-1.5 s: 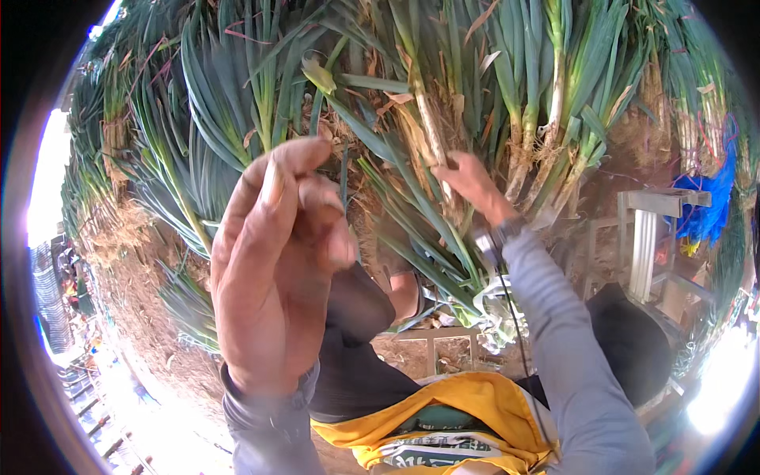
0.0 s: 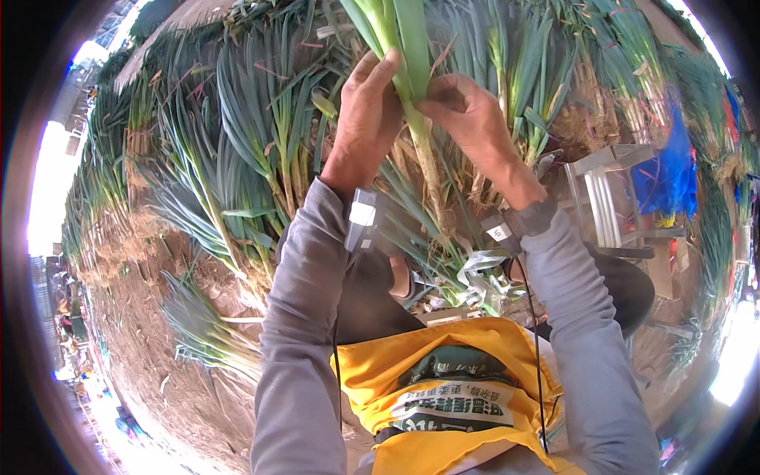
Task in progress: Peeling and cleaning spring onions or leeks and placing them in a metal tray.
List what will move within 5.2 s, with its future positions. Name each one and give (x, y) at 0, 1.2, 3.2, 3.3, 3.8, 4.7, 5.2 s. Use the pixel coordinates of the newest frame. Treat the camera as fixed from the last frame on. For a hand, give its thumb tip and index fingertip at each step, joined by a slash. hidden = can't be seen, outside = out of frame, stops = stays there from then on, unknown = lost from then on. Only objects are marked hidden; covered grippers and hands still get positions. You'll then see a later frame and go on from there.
long leek with white stalk: (414, 113) (415, 84) (377, 122) (382, 119) (416, 112) (424, 127) (422, 134)
left hand: (389, 52)/(402, 48) (404, 63)/(420, 66) (345, 41)/(348, 25) (347, 42)/(349, 25) (395, 53)/(399, 35) (409, 63)/(419, 39) (405, 61)/(417, 43)
right hand: (418, 109)/(426, 91) (419, 103)/(425, 77) (459, 231)/(456, 218) (450, 208)/(450, 191) (421, 106)/(422, 96) (430, 109)/(428, 101) (429, 127)/(439, 115)

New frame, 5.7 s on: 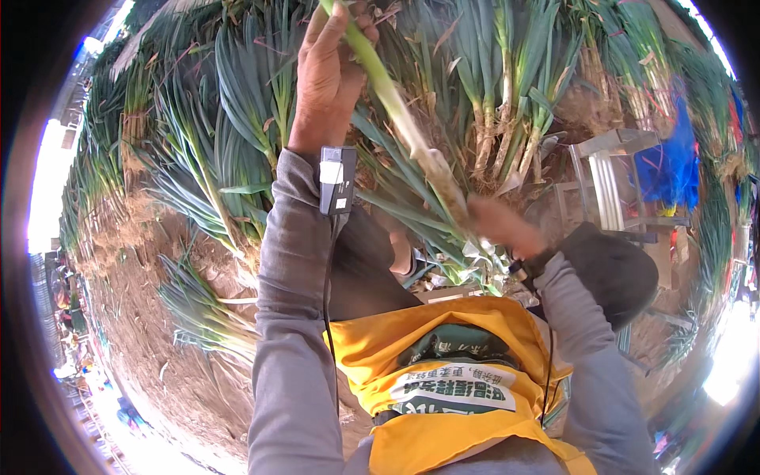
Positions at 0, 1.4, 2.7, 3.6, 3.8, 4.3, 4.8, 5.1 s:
long leek with white stalk: (386, 93) (380, 104) (345, 88) (338, 83) (340, 82) (370, 84) (375, 86) (367, 69)
left hand: (341, 9)/(352, 1) (320, 7)/outside (251, 40)/(265, 32) (279, 15)/(283, 5) (281, 16)/(295, 9) (318, 14)/(316, 5) (341, 10)/outside (337, 13)/(342, 6)
right hand: (475, 227)/(476, 220) (465, 233)/(471, 228) (456, 209)/(456, 176) (475, 212)/(474, 211) (479, 271)/(477, 268) (420, 136)/(426, 125) (419, 128)/(418, 119) (411, 135)/(408, 128)

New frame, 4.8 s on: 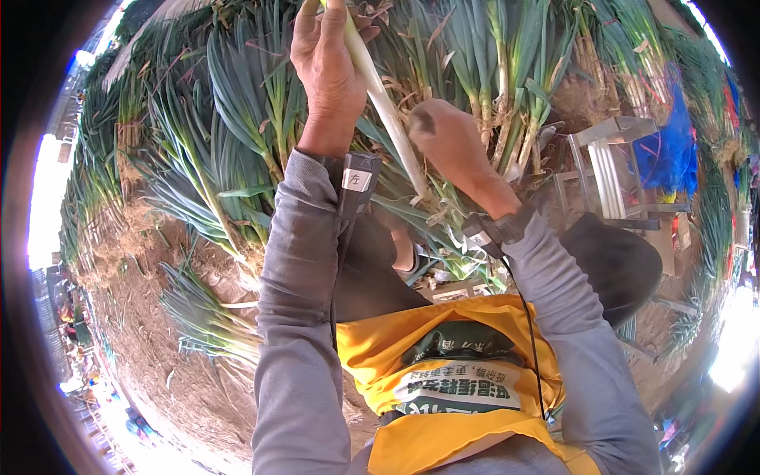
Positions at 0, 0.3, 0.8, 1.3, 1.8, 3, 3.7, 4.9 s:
long leek with white stalk: (370, 81) (362, 63) (362, 63) (375, 78) (358, 92) (366, 81) (379, 89) (369, 96)
left hand: (332, 4)/outside (328, 7)/(334, 0) (330, 8)/outside (317, 15)/(335, 8) (278, 11)/(291, 4) (294, 15)/(302, 7) (316, 4)/outside (295, 11)/(303, 5)
right hand: (417, 122)/(416, 113) (409, 129)/(407, 122) (409, 121)/(411, 118) (433, 128)/(435, 126) (467, 226)/(471, 223) (421, 113)/(421, 99) (456, 116)/(449, 114) (487, 195)/(482, 193)

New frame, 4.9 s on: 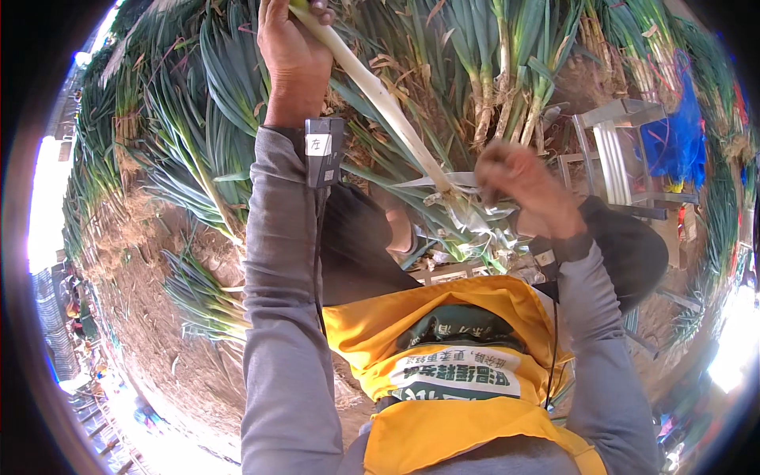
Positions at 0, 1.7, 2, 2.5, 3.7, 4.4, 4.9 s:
long leek with white stalk: (359, 71) (374, 64) (358, 68) (336, 53) (292, 30) (321, 15) (456, 23)
left hand: outside outside outside (257, 24)/(267, 23) (238, 33)/(243, 31) outside (439, 17)/(449, 22)
right hand: (485, 174)/(480, 172) (421, 148)/(425, 146) (485, 196)/(486, 185) (469, 152)/(450, 148) (548, 194)/(550, 176) (467, 200)/(478, 194) (498, 43)/(489, 28)

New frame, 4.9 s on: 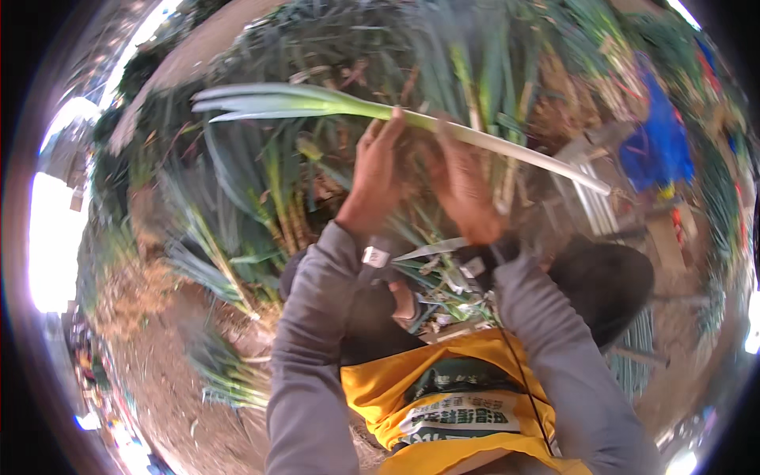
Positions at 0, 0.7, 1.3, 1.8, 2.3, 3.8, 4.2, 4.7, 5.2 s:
long leek with white stalk: (410, 118) (701, 220) (621, 242) (617, 231) hidden hidden hidden hidden hidden
left hand: (396, 115)/(407, 116) (482, 160)/(478, 162) (592, 203)/(597, 190) (601, 201)/(604, 185) (600, 208)/(605, 195) (285, 150)/(306, 144) (291, 152)/(313, 144) (304, 145)/(325, 139) (310, 139)/(330, 136)
right hand: (445, 129)/(438, 115) (703, 225)/(705, 221) (623, 244)/(626, 249) (628, 249)/(629, 254) (633, 269)/(629, 251) (382, 216)/(389, 211) (421, 187)/(428, 184) (423, 188)/(434, 183) (422, 203)/(427, 207)

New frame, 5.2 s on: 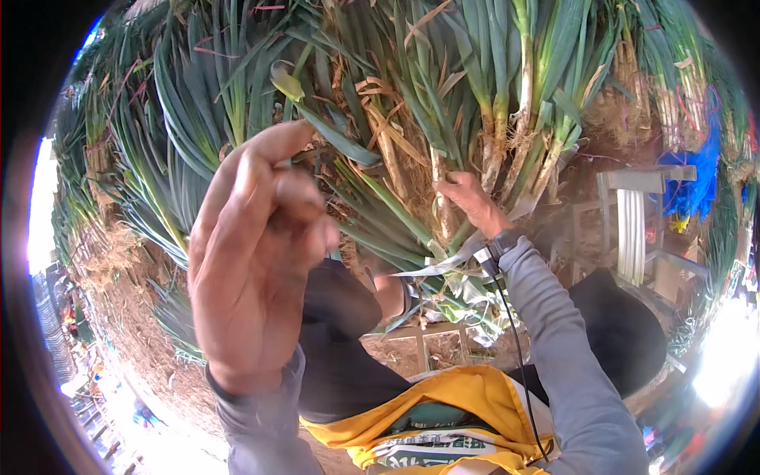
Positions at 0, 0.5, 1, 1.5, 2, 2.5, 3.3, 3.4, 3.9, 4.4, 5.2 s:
leek with dirty brown stalk: (436, 142) (423, 119) (364, 165) (329, 176) (345, 165) (374, 173) (335, 152) (322, 168) (362, 158) (365, 149) (378, 172)
left hand: (226, 177)/(280, 141) (270, 109)/(302, 89) (274, 70)/(309, 50) (174, 91)/(223, 44) (230, 93)/(289, 65) (285, 71)/(344, 53) (214, 80)/(232, 59) (209, 92)/(223, 68) (278, 80)/(273, 49) (315, 91)/(324, 72) (316, 84)/(346, 57)
right hand: (425, 187)/(429, 190) (445, 210)/(436, 217) (430, 302)/(439, 264) (442, 231)/(431, 230) (431, 209)/(429, 174) (351, 175)/(357, 99) (463, 253)/(461, 238) (449, 264)/(449, 254) (398, 221)/(413, 178) (376, 186)/(386, 169) (391, 194)/(391, 148)

